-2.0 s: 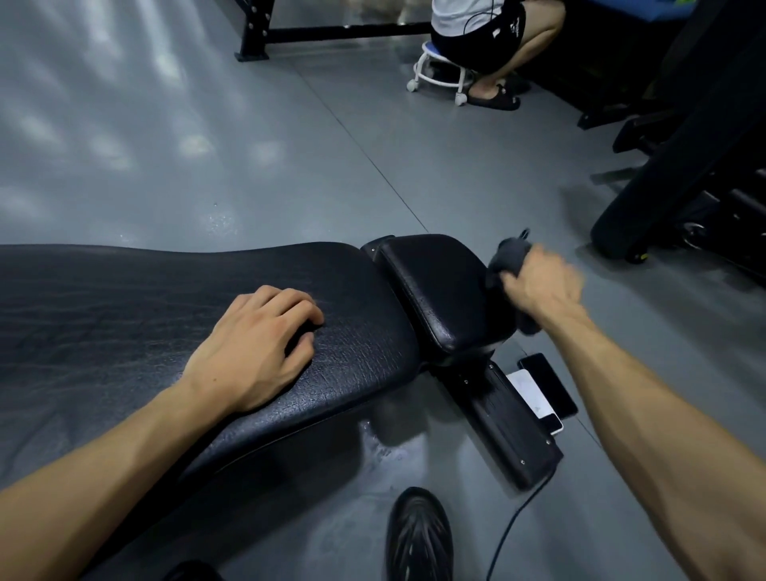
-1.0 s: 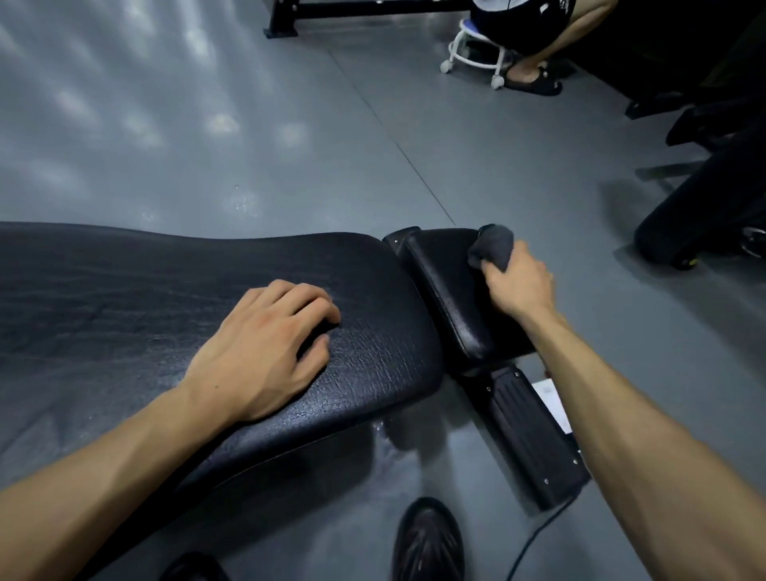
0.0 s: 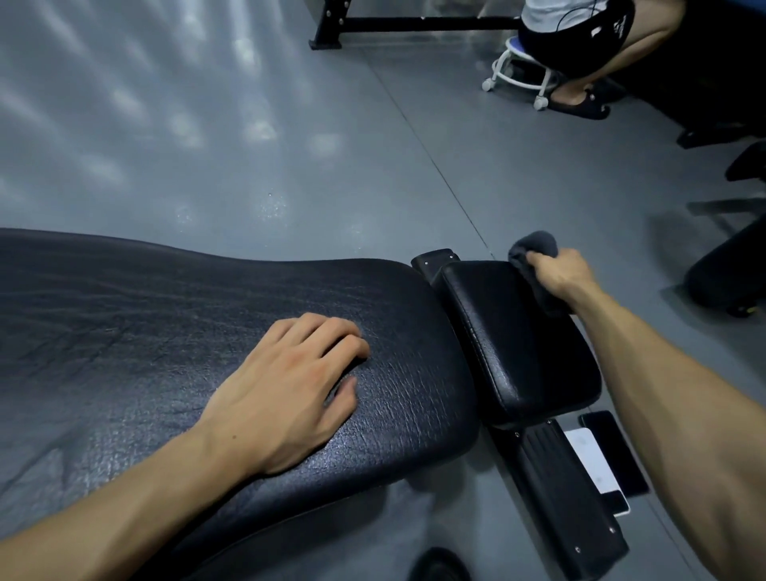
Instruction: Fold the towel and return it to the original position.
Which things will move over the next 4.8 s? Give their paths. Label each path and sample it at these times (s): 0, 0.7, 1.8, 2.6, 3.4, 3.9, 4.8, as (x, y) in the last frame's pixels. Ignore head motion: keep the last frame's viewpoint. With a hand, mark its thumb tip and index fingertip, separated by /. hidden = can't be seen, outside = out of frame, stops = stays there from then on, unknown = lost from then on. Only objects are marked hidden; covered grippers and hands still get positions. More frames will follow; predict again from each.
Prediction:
dark gray towel: (535, 261) (490, 260) (443, 296) (442, 413) (321, 358) (388, 309) outside
left hand: (351, 378)/(360, 360) (351, 377)/(358, 361) (343, 373)/(352, 358) (72, 558)/(132, 460) outside/(133, 461) outside outside
right hand: (531, 255)/(541, 268) (488, 274)/(503, 268) (452, 311)/(454, 294) (433, 421)/(464, 377) (314, 368)/(342, 305) (396, 313)/(399, 284) outside

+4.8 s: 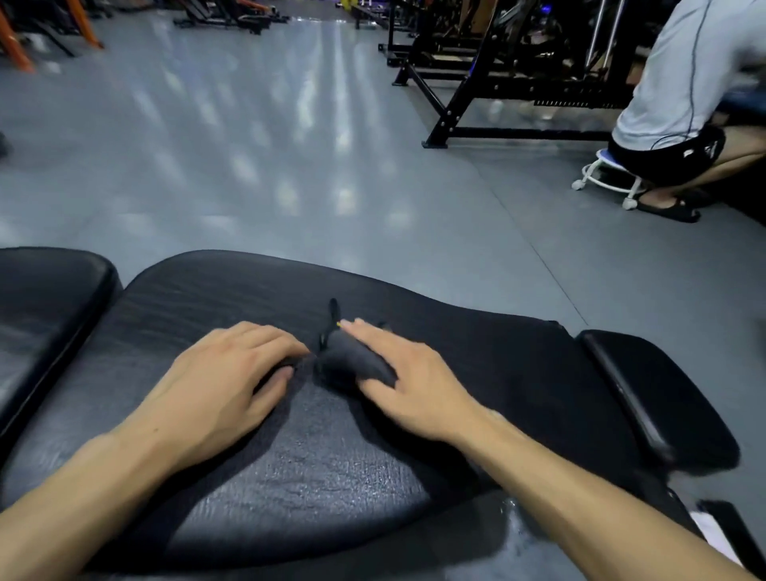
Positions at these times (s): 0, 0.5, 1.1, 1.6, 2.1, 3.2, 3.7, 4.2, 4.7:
dark gray towel: (353, 361) (405, 417) (242, 433) (371, 503) outside (347, 275) (83, 363) (183, 408) outside
left hand: (289, 371)/(304, 359) (263, 376)/(279, 364) (98, 427)/(129, 417) outside outside outside outside outside outside
right hand: (367, 381)/(347, 324) (407, 440)/(409, 369) (242, 459)/(274, 379) (372, 542)/(385, 464) outside (339, 280)/(352, 273) (69, 381)/(87, 314) (180, 417)/(188, 359) outside

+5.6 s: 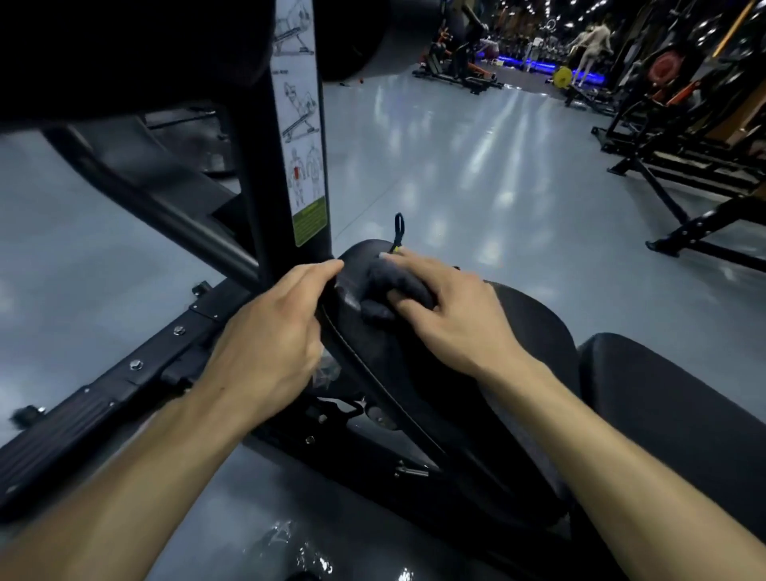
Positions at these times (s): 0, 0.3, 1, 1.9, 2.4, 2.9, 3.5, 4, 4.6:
dark gray towel: (395, 287) (394, 231) (439, 457) outside outside outside hidden hidden outside
left hand: (308, 309)/(341, 256) (273, 320)/(309, 248) (279, 334)/(332, 279) outside outside unknown
right hand: (399, 294)/(384, 252) (389, 235)/(391, 234) (441, 524)/(407, 441) outside outside outside unknown

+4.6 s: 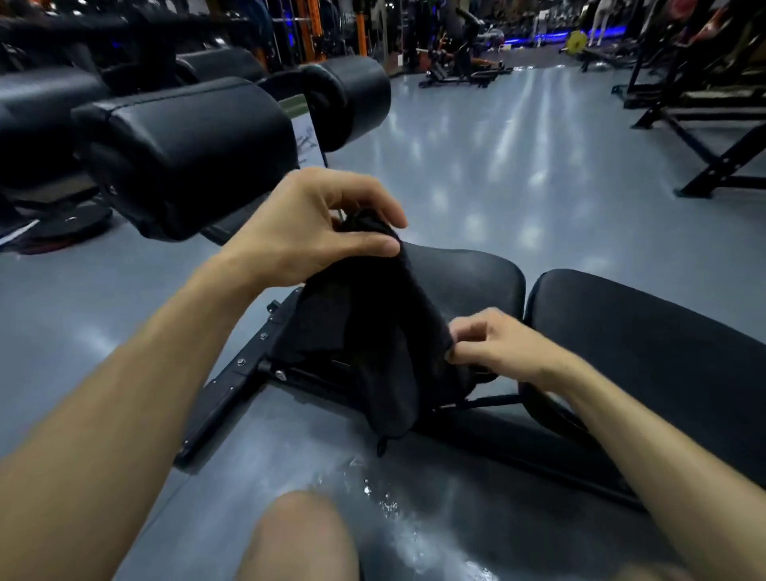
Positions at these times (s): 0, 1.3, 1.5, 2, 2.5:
dark gray towel: (373, 329) outside outside outside (56, 11)
left hand: (395, 245)/(395, 225) outside outside outside outside/(61, 24)
right hand: (449, 356)/(448, 362) outside outside outside outside/(64, 23)

